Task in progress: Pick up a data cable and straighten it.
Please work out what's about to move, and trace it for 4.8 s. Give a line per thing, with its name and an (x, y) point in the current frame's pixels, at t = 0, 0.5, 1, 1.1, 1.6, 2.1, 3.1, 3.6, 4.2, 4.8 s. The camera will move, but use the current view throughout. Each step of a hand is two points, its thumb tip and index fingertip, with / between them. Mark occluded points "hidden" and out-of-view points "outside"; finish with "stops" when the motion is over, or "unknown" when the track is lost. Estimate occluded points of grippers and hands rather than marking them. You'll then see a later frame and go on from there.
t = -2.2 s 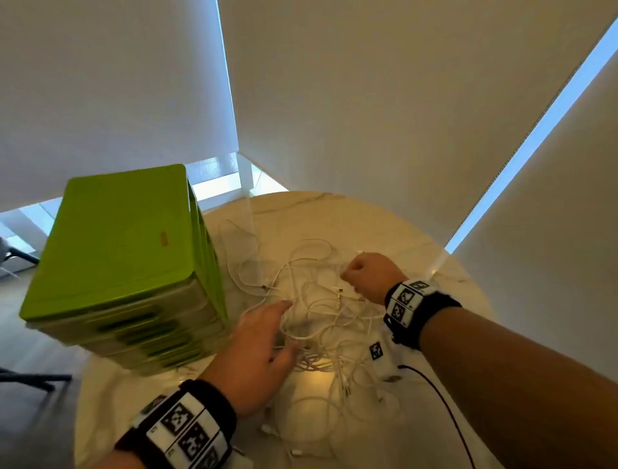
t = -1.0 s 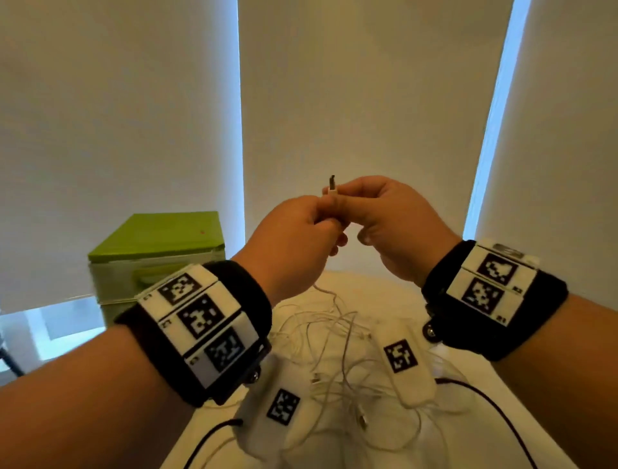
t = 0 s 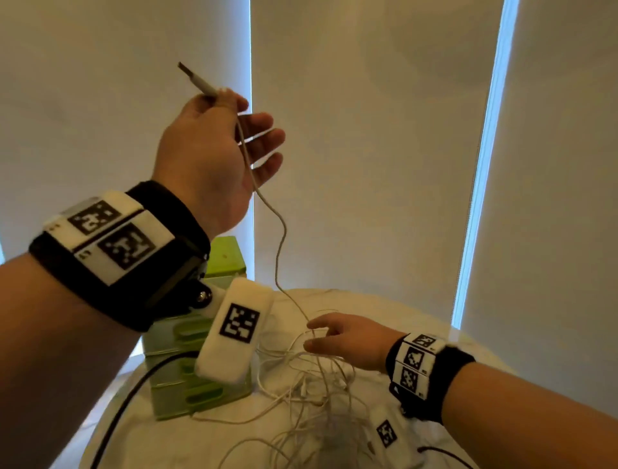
white data cable with cream USB plug: (295, 302) (354, 231) (427, 236) (419, 251) (361, 174) (300, 155) (363, 269) (424, 363) outside outside
left hand: (226, 96)/(244, 104) (264, 149)/(276, 169) (347, 256)/(361, 251) (349, 257)/(353, 252) (336, 255)/(347, 264) (326, 243)/(338, 250) (318, 242)/(325, 247) (302, 235)/(312, 244) (460, 332)/(498, 356) (307, 324)/(315, 336)
right hand: (305, 342)/(308, 324) (370, 261)/(365, 284) (407, 172)/(382, 192) (394, 197)/(367, 220) (347, 288)/(341, 283) (323, 315)/(323, 323) (385, 202)/(378, 207) (607, 164)/(615, 189) outside/(561, 452) outside

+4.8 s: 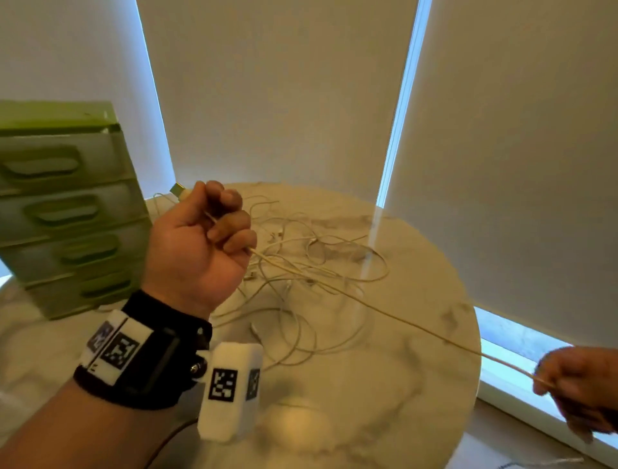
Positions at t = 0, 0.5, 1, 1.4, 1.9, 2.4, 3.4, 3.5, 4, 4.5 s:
white data cable with cream USB plug: (406, 322) (388, 337) (348, 320) (323, 319) (345, 330) (360, 346) (354, 349) (355, 350) (371, 355) (323, 348)
white data cable: hidden hidden hidden (310, 288) (279, 223) (296, 163) (392, 135) (395, 145) (422, 222) (340, 327)
left hand: (209, 182)/(216, 189) (241, 226)/(254, 233) (234, 228)/(247, 220) (265, 241)/(275, 243) (282, 241)/(282, 226) (269, 254)/(272, 262) (261, 253)/(261, 243) (266, 256)/(269, 246) (281, 280)/(287, 287) (292, 269)/(299, 253)
right hand: (542, 377)/(541, 385) (525, 394)/(522, 391) (322, 268)/(328, 278) (297, 282)/(309, 278) (281, 206)/(284, 210) outside outside unknown

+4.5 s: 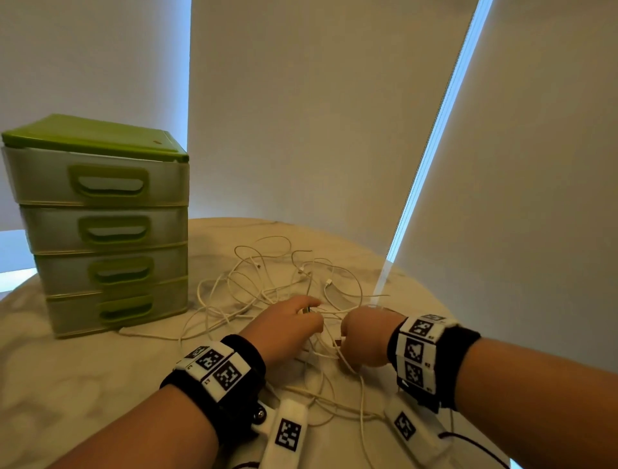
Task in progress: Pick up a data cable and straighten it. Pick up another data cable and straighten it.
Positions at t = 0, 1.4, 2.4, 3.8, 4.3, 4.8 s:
white data cable with cream USB plug: (348, 409) hidden (390, 429) (446, 440) (343, 383) hidden
white data cable: (361, 387) hidden (379, 381) (429, 429) (356, 378) hidden

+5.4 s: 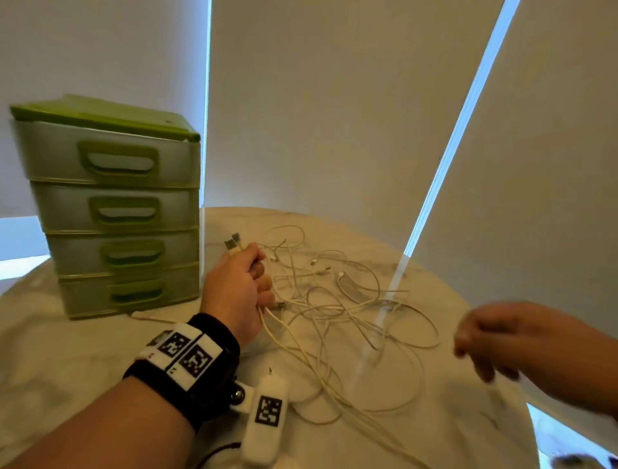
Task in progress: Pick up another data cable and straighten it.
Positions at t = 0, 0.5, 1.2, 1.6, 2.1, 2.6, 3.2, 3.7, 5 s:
white data cable with cream USB plug: hidden (310, 361) (316, 356) (330, 370) (336, 358) (344, 373) (334, 360) (346, 350) (347, 379)
white data cable: hidden (310, 349) (318, 344) (325, 351) (324, 339) (336, 359) (345, 357) (336, 328) (330, 370)
white data cable: (343, 280) (343, 280) (325, 229) (365, 206) (324, 243) (373, 209) (339, 323) (347, 318) (435, 241)

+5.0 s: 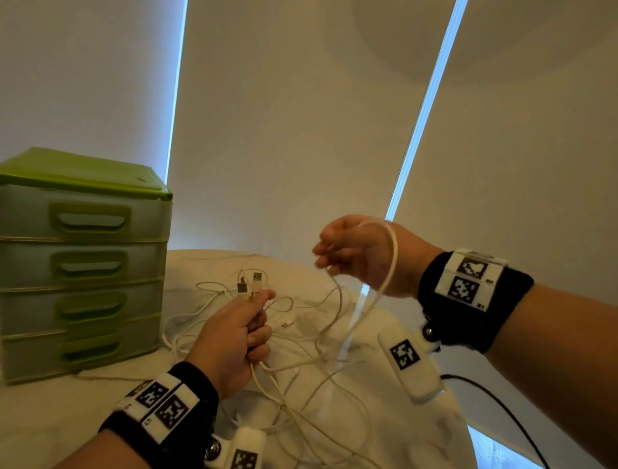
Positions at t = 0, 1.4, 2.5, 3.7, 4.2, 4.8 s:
white data cable with cream USB plug: (309, 424) (301, 426) outside outside (286, 441) (242, 451)
white data cable: (293, 416) (281, 424) outside outside (282, 429) (255, 445)
white data cable: (381, 287) (292, 380) (392, 457) outside (293, 441) (249, 461)
white data cable: hidden hidden hidden outside outside (236, 364)
left hand: (264, 292)/(275, 297) (282, 302)/(299, 293) (334, 339)/(356, 356) (285, 318)/(304, 323) (204, 283)/(209, 305) (236, 339)/(230, 344)
right hand: (325, 230)/(326, 238) (347, 218)/(345, 231) (385, 406)/(376, 388) outside (443, 372)/(435, 384) (268, 327)/(257, 341)

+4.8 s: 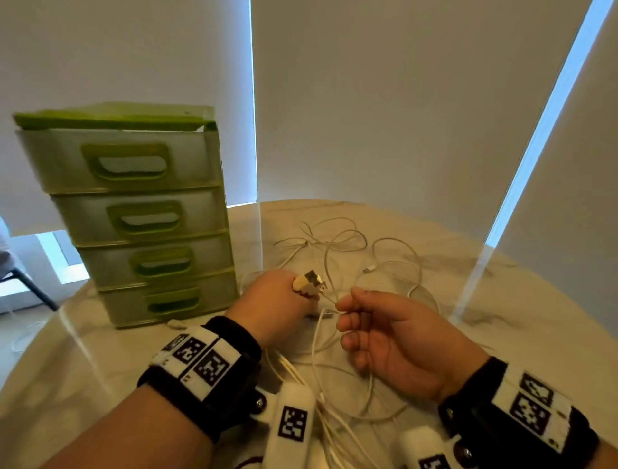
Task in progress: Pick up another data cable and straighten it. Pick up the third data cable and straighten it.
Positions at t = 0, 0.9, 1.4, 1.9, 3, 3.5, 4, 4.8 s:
white data cable with cream USB plug: (328, 430) (307, 396) (315, 382) (324, 396) (315, 393) (326, 383) hidden hidden
white data cable: (343, 427) (319, 392) (327, 380) (338, 393) (329, 387) (337, 379) hidden hidden
white data cable: (336, 445) (327, 402) (338, 393) (347, 404) (338, 396) (352, 396) hidden hidden
white data cable: (319, 329) (383, 283) (370, 304) (374, 282) (400, 255) (463, 3) hidden hidden
left hand: (318, 300)/(312, 305) (353, 271)/(355, 296) (332, 252)/(347, 264) (363, 266)/(368, 268) (357, 285)/(365, 292) (319, 256)/(332, 268) unknown
right hand: (352, 293)/(338, 308) (362, 276)/(355, 291) (371, 270)/(395, 259) (355, 288)/(365, 285) (447, 234)/(427, 237) outside unknown

